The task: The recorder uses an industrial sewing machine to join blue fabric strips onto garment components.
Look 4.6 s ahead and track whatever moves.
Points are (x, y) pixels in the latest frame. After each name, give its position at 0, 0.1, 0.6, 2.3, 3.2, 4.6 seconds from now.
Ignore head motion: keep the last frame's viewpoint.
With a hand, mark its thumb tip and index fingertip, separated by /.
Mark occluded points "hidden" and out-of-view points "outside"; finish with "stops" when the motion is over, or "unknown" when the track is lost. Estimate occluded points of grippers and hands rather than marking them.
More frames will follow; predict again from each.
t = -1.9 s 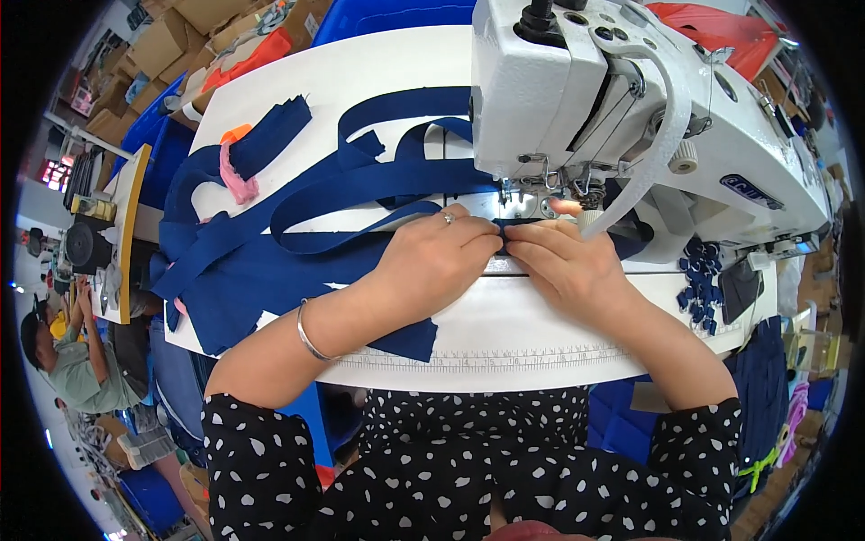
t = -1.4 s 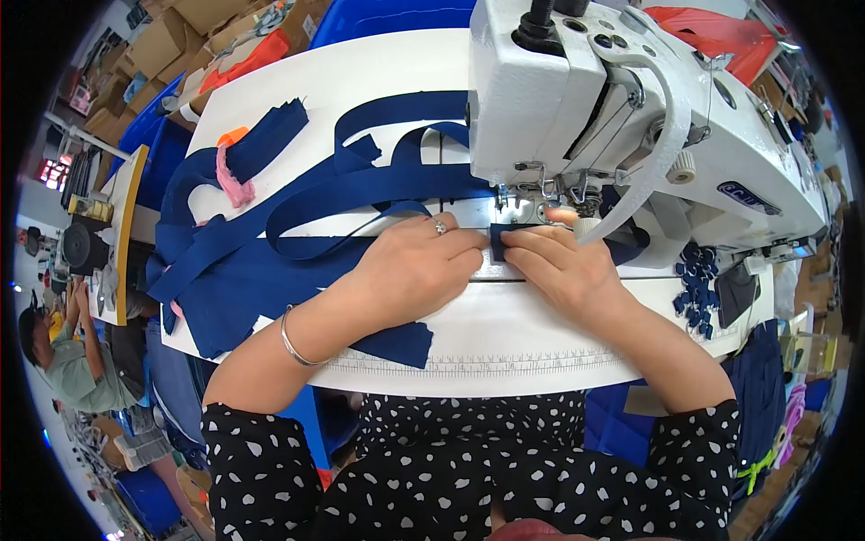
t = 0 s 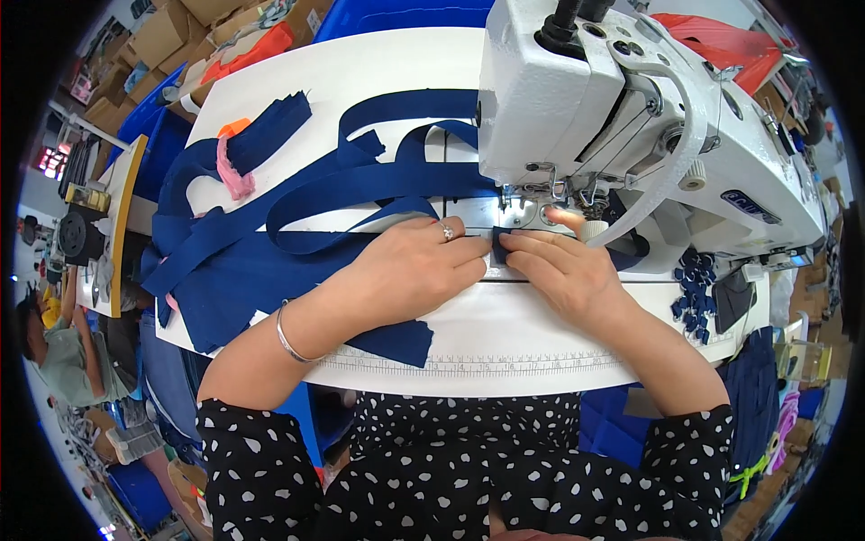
navy fabric strip with folded end: (503, 242) (502, 242) (499, 245) (513, 216) (519, 214) (533, 214)
left hand: (463, 275)/(463, 268) (462, 275)/(464, 267) (460, 273)/(468, 262) (473, 258)/(499, 229) (473, 240)/(490, 217) (523, 283)/(509, 284)
right hand: (526, 271)/(519, 262) (525, 270)/(520, 260) (527, 278)/(508, 264) (545, 252)/(522, 238) (549, 262)/(528, 234) (527, 293)/(534, 273)

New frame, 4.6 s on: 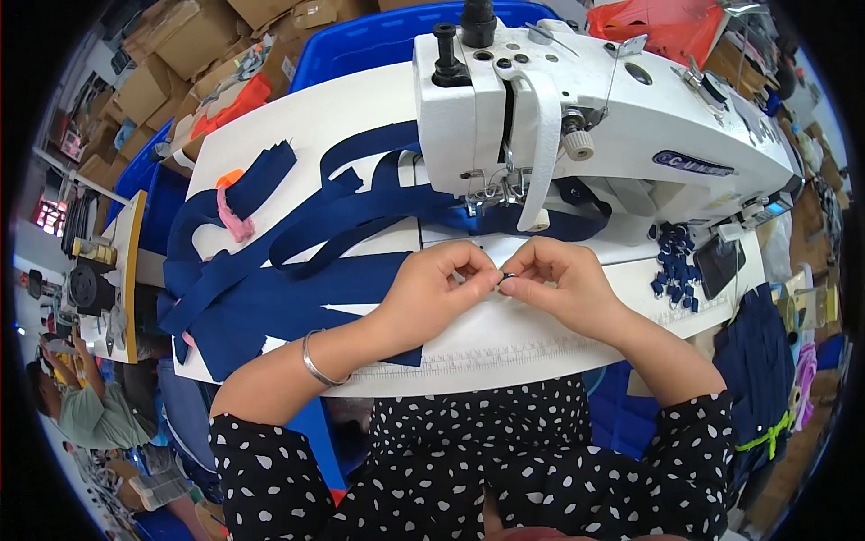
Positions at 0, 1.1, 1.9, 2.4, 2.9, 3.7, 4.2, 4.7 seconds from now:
small navy fabric loop: (506, 276) (475, 213) stops
left hand: (498, 282)/(487, 285) (461, 221)/(458, 214) (463, 241)/(466, 232) (460, 245)/(466, 236) (458, 253)/(472, 239) (448, 247)/(463, 228) (452, 242)/(465, 227) (446, 251)/(464, 229)
right hand: (503, 290)/(509, 272) (512, 232)/(494, 222) (505, 235)/(500, 226) (508, 234)/(495, 222) (518, 237)/(491, 229) (532, 194)/(533, 196) (536, 188)/(534, 200) (509, 233)/(501, 226)

